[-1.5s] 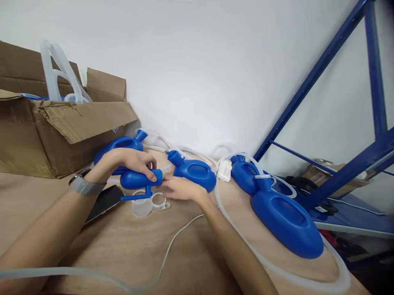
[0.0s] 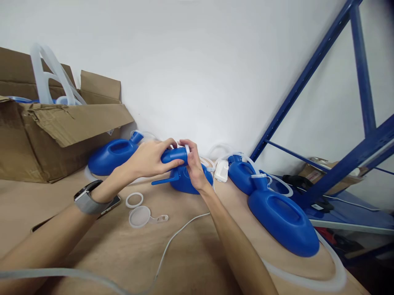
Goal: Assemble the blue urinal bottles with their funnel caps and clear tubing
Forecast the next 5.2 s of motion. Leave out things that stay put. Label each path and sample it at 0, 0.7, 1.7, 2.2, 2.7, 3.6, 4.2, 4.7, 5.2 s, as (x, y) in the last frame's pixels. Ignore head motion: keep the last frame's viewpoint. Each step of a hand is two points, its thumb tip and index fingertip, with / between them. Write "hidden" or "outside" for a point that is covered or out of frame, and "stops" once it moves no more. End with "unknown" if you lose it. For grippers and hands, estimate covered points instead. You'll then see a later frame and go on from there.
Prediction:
blue funnel with handle: (173, 157) (174, 159) (166, 158) (136, 155) (133, 173) stops
white plastic ring: (187, 152) (189, 155) (181, 158) hidden hidden hidden hidden hidden hidden
white plastic ring: (134, 200) (134, 200) (134, 200) (134, 200) (159, 180) (166, 158) (166, 163) (168, 170) (167, 170)
blue urinal bottle: (188, 180) (188, 180) (188, 180) (188, 180) (188, 180) (189, 178) (188, 183) (189, 187) (190, 188)
left hand: (183, 161)/(176, 149) (183, 161)/(178, 150) (177, 162)/(175, 147) (150, 145)/(145, 147) (153, 166)/(154, 160) (172, 163)/(173, 152) (175, 168)/(174, 160) (177, 156)/(180, 168) (182, 165)/(189, 165)
right hand: (189, 152)/(179, 140) (166, 171)/(177, 139) (166, 168)/(180, 134) (146, 197)/(137, 195) (160, 183)/(159, 184) (189, 168)/(190, 161) (187, 173)/(189, 166) (188, 178)/(189, 173) (188, 179)/(188, 174)

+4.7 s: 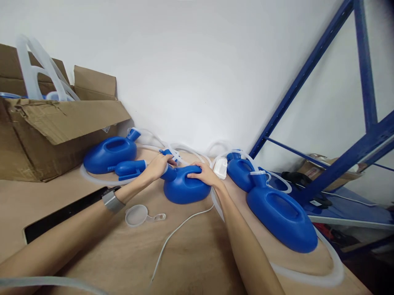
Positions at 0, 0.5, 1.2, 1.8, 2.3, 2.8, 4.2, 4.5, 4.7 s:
blue funnel with handle: (130, 169) (130, 169) (130, 169) (128, 165) (125, 153) (131, 144) (187, 146) (186, 148) (179, 150)
white plastic ring: hidden hidden hidden (147, 162) (145, 153) (166, 151) hidden hidden hidden
white plastic ring: (164, 168) (164, 168) (162, 168) (160, 160) stops
translucent lid with tether: (137, 216) (137, 216) (137, 216) (137, 216) (137, 216) (156, 187) (209, 145) (204, 143) (208, 144)
left hand: (174, 153)/(178, 166) (179, 162)/(187, 162) (169, 154)/(170, 153) (134, 173)/(140, 162) (129, 155)/(138, 145) (147, 146)/(153, 138) (190, 164)/(199, 143) (188, 158)/(198, 147) (189, 160)/(203, 154)
right hand: (186, 176)/(187, 170) (186, 177)/(186, 171) (185, 174)/(188, 170) (185, 170)/(189, 167) (166, 183)/(161, 173) (152, 201)/(146, 183) (220, 132)/(200, 134) (209, 134)/(197, 136) (206, 136)/(196, 140)

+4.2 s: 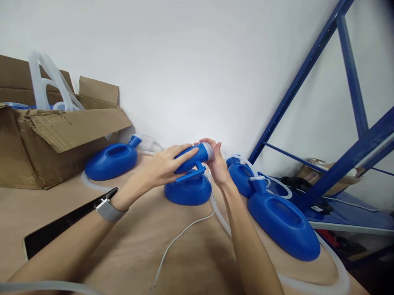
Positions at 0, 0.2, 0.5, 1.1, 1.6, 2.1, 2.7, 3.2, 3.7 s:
blue funnel with handle: (191, 157) (189, 157) (190, 159) (193, 157) (189, 157) (174, 137) stops
translucent lid with tether: (209, 151) (204, 150) (208, 150) (220, 152) (216, 151) (194, 122) (193, 121) (189, 119) (193, 122)
left hand: (190, 170)/(199, 150) (188, 164)/(198, 153) (189, 165)/(203, 160) (199, 172)/(200, 147) (196, 174)/(201, 145) (172, 142)/(175, 122) (173, 142)/(174, 123) (171, 138)/(172, 123) (176, 138)/(175, 124)
right hand: (219, 139)/(200, 141) (209, 141)/(197, 142) (206, 143)/(197, 146) (234, 137)/(204, 137) (236, 134)/(207, 127) (199, 150)/(199, 144) (199, 142)/(209, 140) (195, 138)/(197, 142) (198, 146)/(192, 145)

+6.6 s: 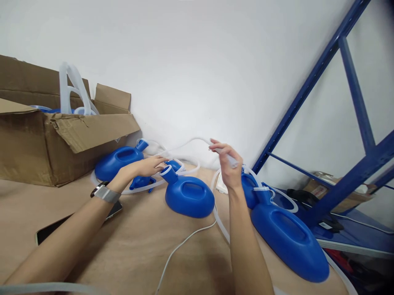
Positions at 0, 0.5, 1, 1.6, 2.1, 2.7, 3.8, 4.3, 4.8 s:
clear tubing with end cap: (200, 140) (229, 132) (248, 126) (183, 168) (203, 132) (249, 160) (192, 163) (188, 165) (187, 164)
left hand: (166, 167)/(170, 160) (155, 179)/(158, 174) (163, 179)/(169, 176) (167, 169)/(172, 168) (165, 150)/(157, 133) (164, 164)/(160, 157) (157, 159)/(149, 153) (168, 183)/(179, 168) (170, 179)/(172, 159)

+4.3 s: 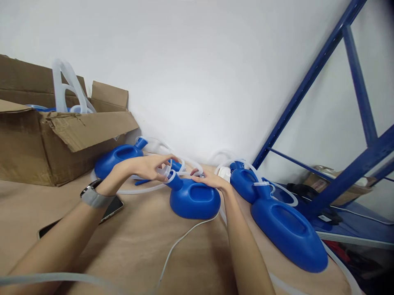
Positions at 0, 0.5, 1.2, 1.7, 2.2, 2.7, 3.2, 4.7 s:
clear tubing with end cap: (188, 161) (187, 160) (186, 160) (185, 158) (182, 158) (182, 158) (181, 158) (177, 158)
left hand: (169, 180)/(179, 164) (170, 176)/(172, 156) (169, 176)/(175, 157) (168, 165)/(172, 146) (182, 176)/(175, 163) (178, 171)/(177, 164) (183, 167)/(183, 170) (179, 169)/(183, 166)
right hand: (190, 178)/(190, 176) (191, 173)/(194, 176) (189, 177)/(193, 176) (190, 172)/(194, 173) (190, 171)/(193, 173) (189, 172)/(193, 174) (190, 170)/(189, 171) (182, 172)/(184, 170)

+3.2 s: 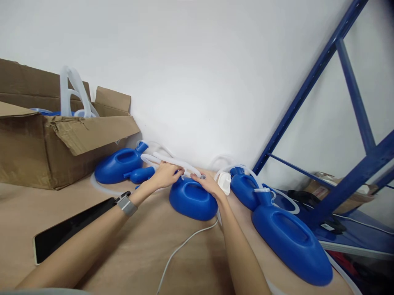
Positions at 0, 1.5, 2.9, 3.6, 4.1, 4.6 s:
blue funnel with handle: (141, 175) (141, 175) (143, 174) (130, 149) (147, 135) (163, 140)
clear tubing with end cap: (181, 163) (177, 163) (203, 150) (204, 168) (201, 169) (187, 166)
left hand: (183, 172)/(182, 175) (179, 174)/(183, 171) (142, 187)/(149, 168) (137, 146)/(133, 146) (152, 138)/(152, 129) (168, 139)/(156, 130)
right hand: (189, 175)/(189, 176) (182, 177)/(184, 175) (227, 153)/(230, 152) (225, 160)/(231, 152) (219, 159)/(219, 148) (190, 170)/(189, 164)

